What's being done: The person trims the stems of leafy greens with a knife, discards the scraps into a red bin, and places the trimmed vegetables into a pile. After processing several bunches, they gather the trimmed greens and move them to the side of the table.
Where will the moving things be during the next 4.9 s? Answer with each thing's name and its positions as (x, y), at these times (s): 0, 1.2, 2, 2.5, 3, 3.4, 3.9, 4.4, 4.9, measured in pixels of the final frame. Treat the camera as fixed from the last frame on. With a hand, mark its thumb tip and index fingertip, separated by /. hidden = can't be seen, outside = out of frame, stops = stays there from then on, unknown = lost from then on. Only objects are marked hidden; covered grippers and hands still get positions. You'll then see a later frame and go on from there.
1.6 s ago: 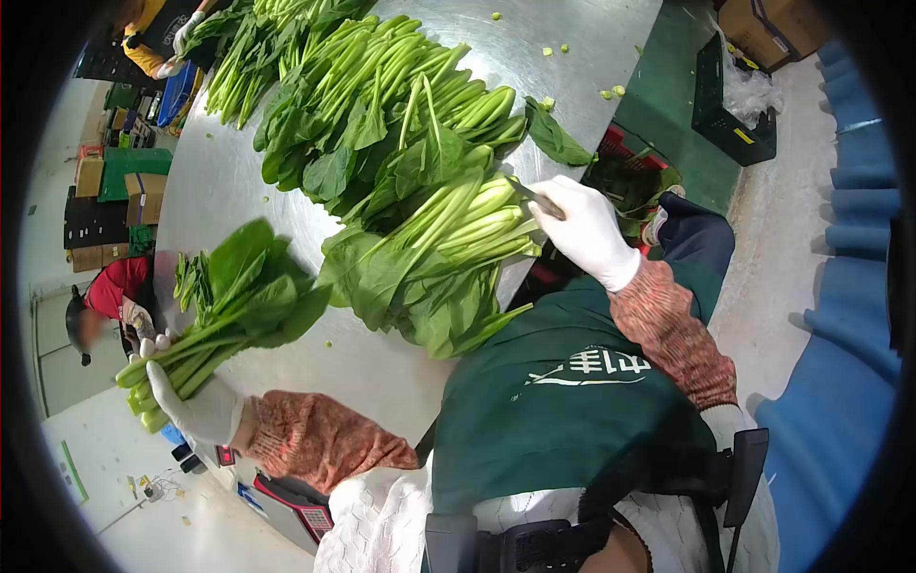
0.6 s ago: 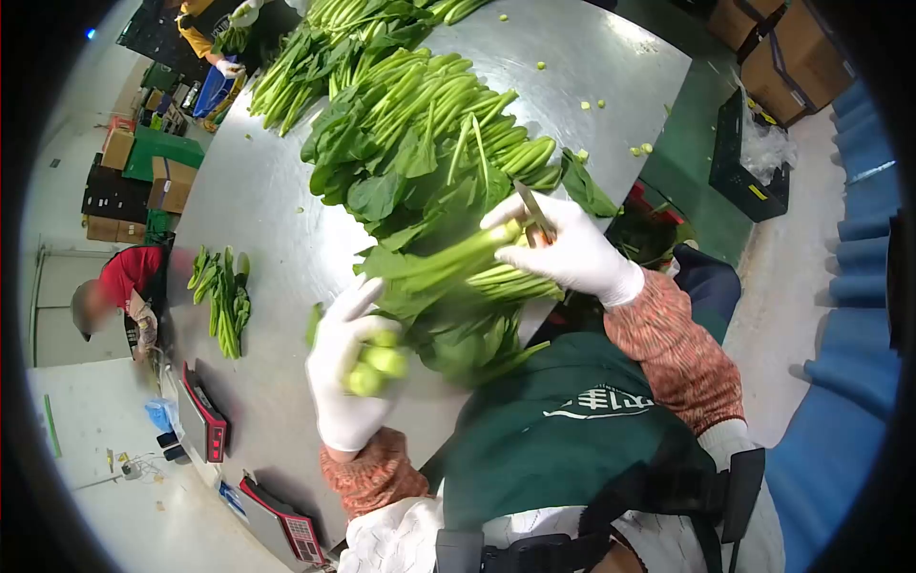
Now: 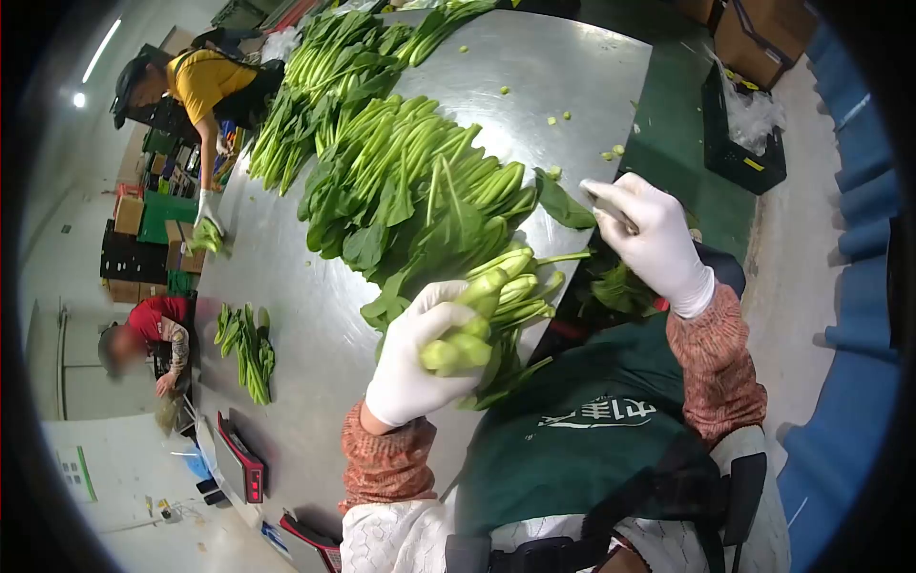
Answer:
knife with orange handle: (614, 213) (506, 272) (629, 248) (620, 246) (613, 242) (606, 238) (597, 232) (522, 244) (513, 280)
bunch of leafy greens: (461, 332) (471, 348) (309, 387) (252, 375) (262, 351) stops
bunch of leafy greens: hidden hidden hidden hidden hidden hidden hidden (455, 296) (431, 311)
long-stemmed green leaf: hidden (614, 356) (537, 353) stops
left hand: (482, 365)/(476, 330) (490, 380)/(496, 330) (272, 406)/(273, 395) (242, 415)/(254, 406) (256, 388)/(261, 382) (262, 387)/(268, 386) (330, 406)/(325, 404) (424, 324)/(403, 298) (479, 285)/(469, 265)
right hand: (602, 229)/(583, 187) (514, 290)/(547, 268) (623, 261)/(623, 249) (615, 262)/(611, 257) (624, 275)/(620, 273) (608, 282)/(603, 278) (583, 247)/(578, 245) (507, 262)/(517, 247) (528, 277)/(513, 251)

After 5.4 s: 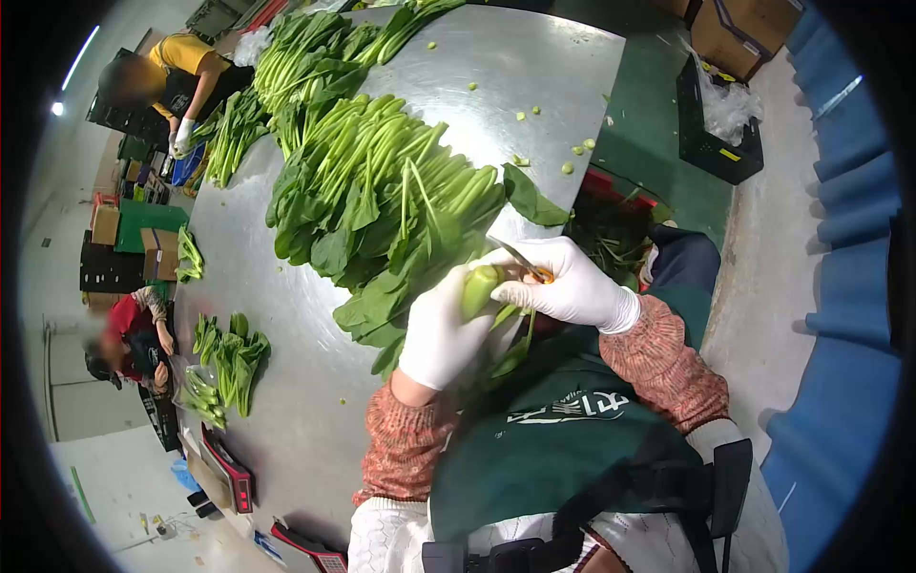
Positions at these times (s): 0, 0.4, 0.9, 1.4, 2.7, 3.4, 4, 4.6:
knife with orange handle: (525, 264) (525, 276) (525, 284) (515, 295) (640, 198) (524, 303) (522, 285) (490, 307)
bunch of leafy greens: (455, 304) (335, 320) (394, 379) (448, 334) (311, 365) (333, 368) (396, 362) (439, 342)
long-stemmed green leaf: (515, 351) (566, 285) hidden hidden hidden hidden hidden hidden
left hand: (494, 301)/(483, 270) (375, 293)/(341, 261) (424, 358)/(411, 353) (466, 330)/(457, 302) (315, 343)/(302, 327) (346, 344)/(334, 338) (425, 347)/(420, 318) (449, 337)/(443, 319)
right hand: (497, 294)/(485, 274) (657, 204)/(661, 201) (516, 299)/(516, 284) (487, 319)/(483, 298) (619, 191)/(636, 174) (530, 305)/(514, 294) (500, 301)/(500, 283) (508, 305)/(477, 270)

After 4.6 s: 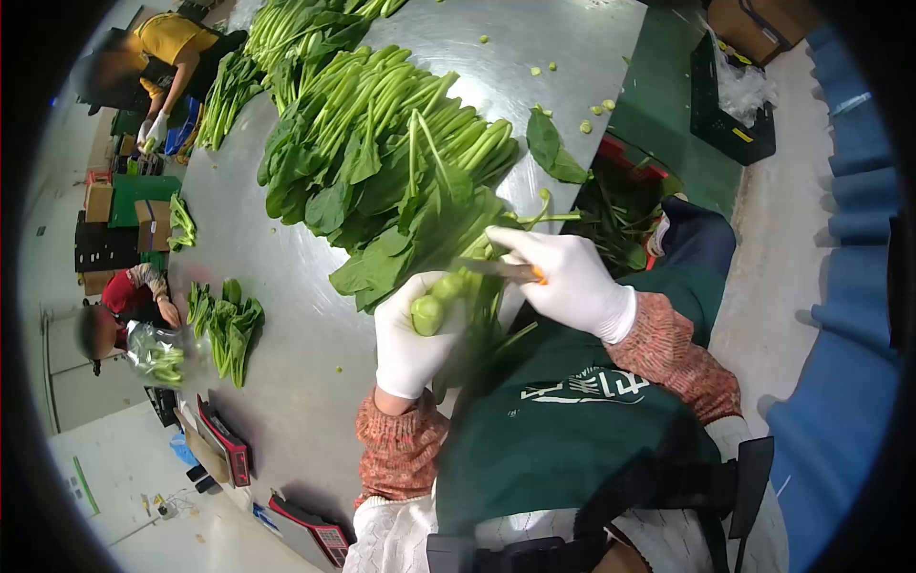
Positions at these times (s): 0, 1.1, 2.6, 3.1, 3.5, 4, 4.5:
knife with orange handle: (507, 271) (627, 193) (569, 254) (562, 265) (561, 259) (613, 267) (583, 295)
bunch of leafy greens: (447, 308) (299, 352) (257, 351) (233, 337) stops
left hand: (460, 304)/(454, 283) (246, 339)/(242, 324) (255, 392)/(279, 387) (220, 372)/(238, 363) (285, 384)/(280, 384) (415, 426)/(385, 417) (415, 422)/(386, 412)
right hand: (527, 269)/(493, 229) (628, 197)/(618, 166) (563, 260)/(555, 242) (561, 272)/(553, 252) (562, 267)/(550, 251) (598, 270)/(590, 257) (570, 306)/(561, 295)

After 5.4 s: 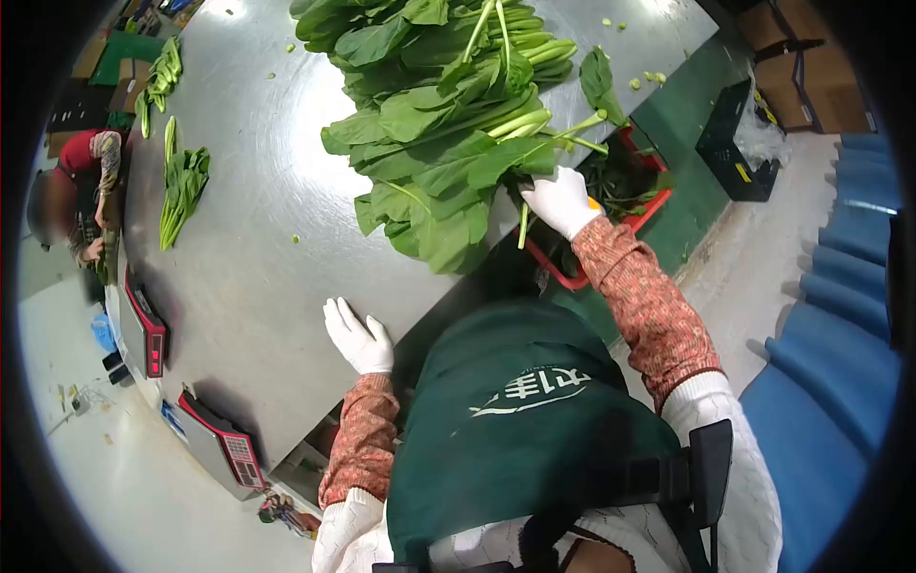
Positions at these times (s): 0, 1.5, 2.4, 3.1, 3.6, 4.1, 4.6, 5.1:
knife with orange handle: (587, 201) (721, 178) hidden hidden hidden (700, 83) (589, 85) (570, 128)
bunch of leafy greens: hidden hidden hidden hidden hidden (465, 167) (395, 160) (436, 164)
loose green leaf with stalk: (524, 165) (654, 136) hidden hidden hidden hidden hidden hidden
left hand: (368, 319)/(339, 299) (453, 247)/(408, 223) (417, 239)/(401, 228) (413, 236)/(402, 227) (417, 234)/(406, 228) (378, 229)/(374, 216) (501, 143)/(489, 95) (512, 131)/(490, 108)
right hand: (522, 188)/(532, 183) (680, 152)/(670, 135) unknown

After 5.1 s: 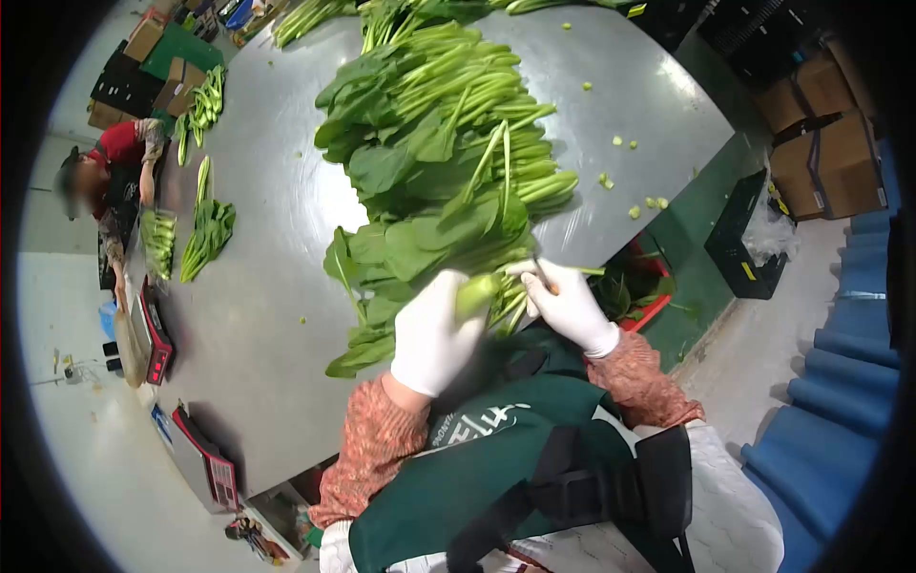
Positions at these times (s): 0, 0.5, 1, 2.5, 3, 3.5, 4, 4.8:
knife with orange handle: (548, 281) (515, 319) hidden (502, 259) (495, 283) (560, 289) (545, 240) (508, 267)
bunch of leafy greens: (415, 322) (448, 322) (317, 339) (357, 320) (382, 316) (305, 351) (272, 372) (414, 300)
left hand: (484, 298)/(468, 276) (493, 338)/(486, 308) (360, 317)/(353, 300) (426, 323)/(428, 293) (422, 321)/(414, 290) (297, 363)/(270, 332) (213, 392)/(188, 339) (429, 310)/(413, 278)
right hand: (520, 285)/(509, 269) (491, 333)/(490, 308) (544, 284)/(553, 270) (456, 296)/(461, 277) (502, 286)/(487, 239) (554, 292)/(545, 282) (518, 249)/(517, 235) (477, 273)/(463, 245)

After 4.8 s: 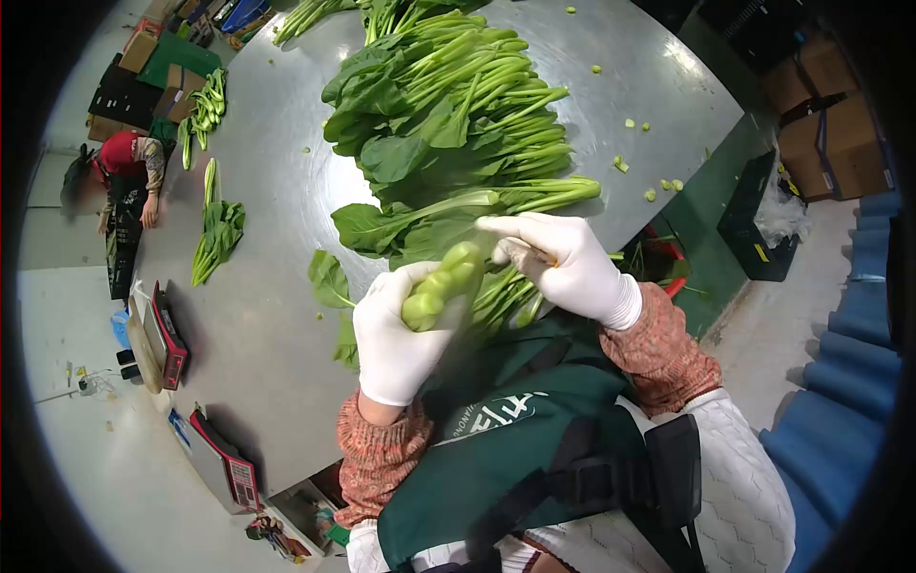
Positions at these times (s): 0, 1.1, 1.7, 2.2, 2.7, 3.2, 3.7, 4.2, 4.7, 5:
knife with orange handle: (532, 254) (515, 283) (608, 197) (635, 151) (492, 253) (494, 303) (505, 290) (431, 226) hidden hidden
bunch of leafy greens: (437, 291) (448, 331) (270, 318) (303, 333) (417, 309) (431, 331) (434, 350) (360, 319) (269, 315) (283, 283)
green leaf with pale stalk: hidden hidden (562, 286) (562, 286) hidden hidden hidden hidden (556, 259) (571, 252)
left hand: (452, 301)/(435, 269) (457, 343)/(458, 303) (274, 304)/(252, 279) (328, 335)/(304, 296) (447, 339)/(440, 308) (448, 363)/(446, 332) (447, 399)/(454, 361) (371, 348)/(355, 309) (196, 366)/(196, 334) (225, 333)/(232, 323)
right hand: (502, 261)/(486, 233) (483, 332)/(450, 290) (589, 208)/(594, 176) (591, 158)/(593, 146) (497, 252)/(470, 227) (517, 289)/(472, 249) (493, 327)/(427, 281) (430, 276)/(468, 238) (606, 149)/(609, 128) (618, 178)/(619, 153)

